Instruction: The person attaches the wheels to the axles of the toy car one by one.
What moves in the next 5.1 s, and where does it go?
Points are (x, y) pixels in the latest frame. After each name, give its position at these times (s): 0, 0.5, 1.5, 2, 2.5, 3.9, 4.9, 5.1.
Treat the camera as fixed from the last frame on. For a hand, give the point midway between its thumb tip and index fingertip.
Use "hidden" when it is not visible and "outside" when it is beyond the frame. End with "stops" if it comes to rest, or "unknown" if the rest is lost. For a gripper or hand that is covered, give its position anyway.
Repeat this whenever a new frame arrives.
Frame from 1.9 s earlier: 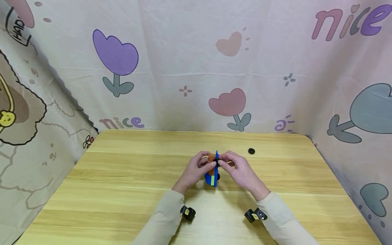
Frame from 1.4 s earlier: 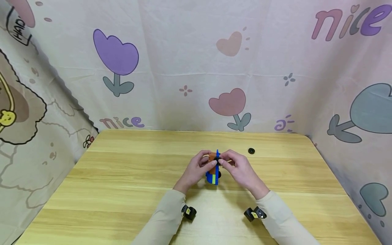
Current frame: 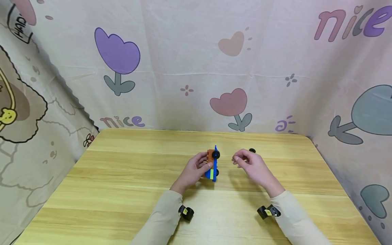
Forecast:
black toy wheel: (252, 150) (252, 150) (252, 151) (252, 151) (254, 152) (250, 156) (249, 159) (247, 160)
right hand: (231, 159) (251, 154) (251, 152) (249, 153) (252, 153) (248, 158) (246, 161) (244, 162)

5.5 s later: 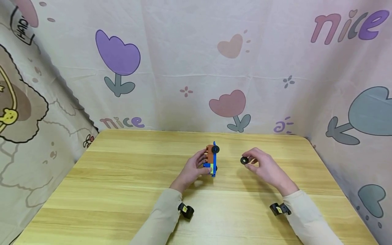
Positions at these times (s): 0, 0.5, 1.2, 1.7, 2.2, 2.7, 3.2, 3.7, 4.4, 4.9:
black toy wheel: (244, 161) (240, 163) (234, 166) (231, 167) (227, 169) (223, 170) (220, 170) stops
right hand: (241, 162) (237, 166) (231, 168) (228, 170) (223, 172) (220, 173) (216, 173) (215, 174) (215, 173) (214, 171)

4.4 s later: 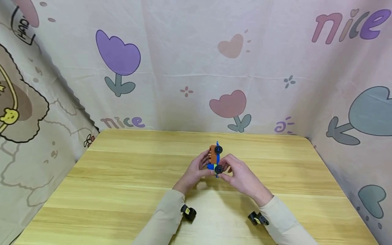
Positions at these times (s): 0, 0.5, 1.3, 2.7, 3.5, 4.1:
blue and orange toy truck: (214, 159) (215, 159) (214, 159) (217, 161) (219, 162) (220, 166)
black toy wheel: (219, 150) (220, 150) (217, 150) (221, 151) (225, 155) (229, 164)
black toy wheel: (219, 169) (220, 169) (217, 169) (218, 171) (217, 173) (215, 178)
right hand: (215, 173) (214, 171) (215, 169) (217, 172) (229, 162) (229, 153)

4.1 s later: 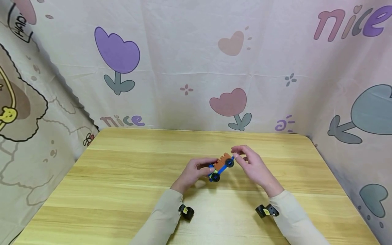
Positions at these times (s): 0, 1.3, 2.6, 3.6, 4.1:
blue and orange toy truck: (220, 165) (220, 170) (220, 161) (217, 149) (216, 148)
black toy wheel: (230, 163) (230, 176) (228, 169) (224, 156) (223, 154)
black toy wheel: (215, 177) (210, 178) (209, 167) (207, 154) (207, 153)
left hand: (212, 166) (210, 167) (203, 159) (202, 146) (201, 146)
right hand: (230, 152) (227, 168) (227, 161) (223, 149) (223, 148)

